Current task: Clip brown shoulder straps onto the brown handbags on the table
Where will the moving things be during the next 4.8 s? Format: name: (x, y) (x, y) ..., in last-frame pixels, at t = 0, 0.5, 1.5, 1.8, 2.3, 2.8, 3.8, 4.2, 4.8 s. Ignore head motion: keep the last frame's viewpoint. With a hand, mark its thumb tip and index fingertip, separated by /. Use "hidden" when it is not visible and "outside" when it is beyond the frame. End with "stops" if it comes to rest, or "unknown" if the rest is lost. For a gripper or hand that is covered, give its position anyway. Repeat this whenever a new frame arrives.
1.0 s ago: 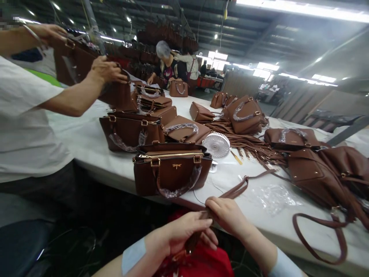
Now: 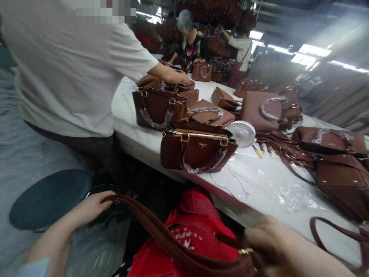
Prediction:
brown leather shoulder strap with gold buckle: (176, 250) (161, 210) (175, 202) (180, 203) (182, 205) (181, 211) (185, 241) (189, 234) (190, 222)
left hand: (114, 198)/(119, 199) (109, 222)/(108, 215) (172, 206)/(169, 206) (179, 202)/(178, 205) (181, 210)/(183, 207) (181, 216)/(180, 214) (180, 240)/(179, 236) (182, 233)/(181, 230) (175, 224)/(172, 225)
right hand: (255, 243)/(260, 246) (194, 205)/(190, 199) (182, 209)/(180, 200) (184, 206)/(183, 198) (182, 210)/(186, 208) (183, 213)/(186, 214) (184, 238)/(195, 248) (193, 241)/(205, 244) (211, 209)/(202, 220)

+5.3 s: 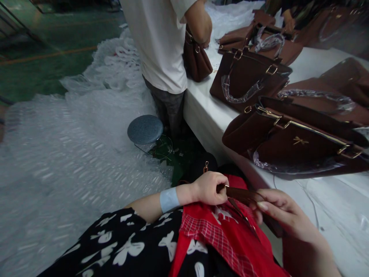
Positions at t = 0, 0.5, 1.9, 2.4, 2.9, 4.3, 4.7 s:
brown leather shoulder strap with gold buckle: (241, 195) (232, 169) (218, 171) (222, 187) (240, 170) (235, 170) (236, 170)
left hand: (222, 194)/(225, 194) (216, 171)/(218, 172) (214, 166)/(215, 168) (220, 184)/(220, 185) (231, 176)/(229, 171) (215, 143)/(214, 145) (210, 146)/(207, 147)
right hand: (257, 205)/(257, 220) (266, 168)/(250, 166) (276, 225)/(275, 214) (224, 190)/(224, 192) (258, 174)/(250, 172) (255, 182)/(246, 175) (261, 181)/(253, 174)

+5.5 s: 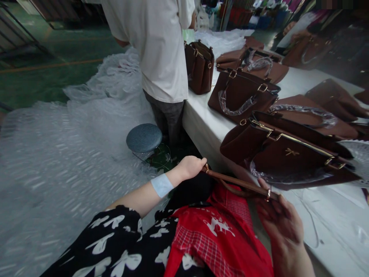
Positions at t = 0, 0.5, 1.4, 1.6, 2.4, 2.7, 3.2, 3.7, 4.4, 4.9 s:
brown leather shoulder strap with gold buckle: (240, 183) (236, 172) (231, 186) (219, 193) (229, 173) (221, 177) (223, 184) (230, 187) (226, 184) (240, 196)
left hand: (202, 167)/(204, 167) (195, 138)/(202, 132) (191, 172)/(198, 169) unknown
right hand: (280, 195)/(270, 183) (282, 190)/(278, 188) (276, 189)/(267, 182) (251, 189)/(246, 192) (231, 193)/(226, 180) (235, 200)/(231, 191) (241, 193)/(241, 195) (261, 192)/(257, 188) unknown

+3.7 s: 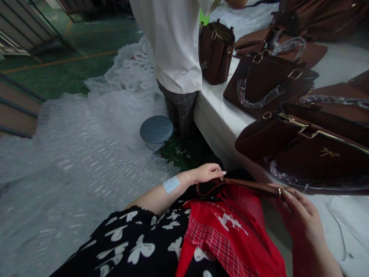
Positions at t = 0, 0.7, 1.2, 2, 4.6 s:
brown leather shoulder strap with gold buckle: (245, 185) (239, 181) (255, 196) (250, 183) (218, 182)
left hand: (227, 173)/(221, 178) (200, 164)/(198, 166) (239, 193)/(239, 191) (227, 172)/(227, 171) (197, 175)/(190, 179)

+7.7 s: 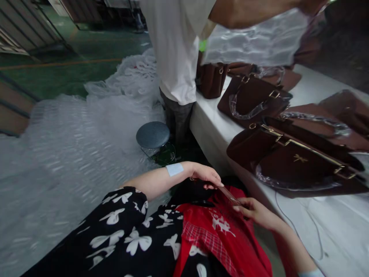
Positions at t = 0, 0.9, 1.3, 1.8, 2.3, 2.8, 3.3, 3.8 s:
brown leather shoulder strap with gold buckle: (229, 196) (325, 149) (301, 140) (278, 135) (276, 139) (323, 142) (327, 149) (322, 149)
left hand: (225, 188)/(214, 188) (275, 123)/(266, 125) (270, 119)/(263, 119) (246, 114)/(244, 121) (253, 125)/(252, 128) (250, 126)/(250, 127) (251, 126)/(250, 127) (256, 120)/(253, 122)
right hand: (235, 207)/(240, 215) (366, 169)/(363, 179) (287, 118)/(278, 119) (258, 119)/(254, 124) (259, 121)/(252, 121) (257, 121)/(251, 123) (262, 121)/(254, 124) (276, 115)/(271, 117)

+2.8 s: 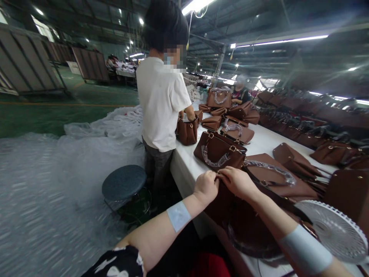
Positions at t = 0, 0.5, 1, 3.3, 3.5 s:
brown leather shoulder strap with gold buckle: (271, 196) (278, 202) (273, 203) (267, 191) (267, 193)
left hand: (216, 178)/(217, 179) (217, 178)/(217, 178) (219, 174)/(218, 175) (227, 180)/(229, 181) (231, 182)/(230, 182)
right hand: (220, 174)/(217, 175) (223, 175)/(219, 176) (231, 171)/(230, 171) unknown

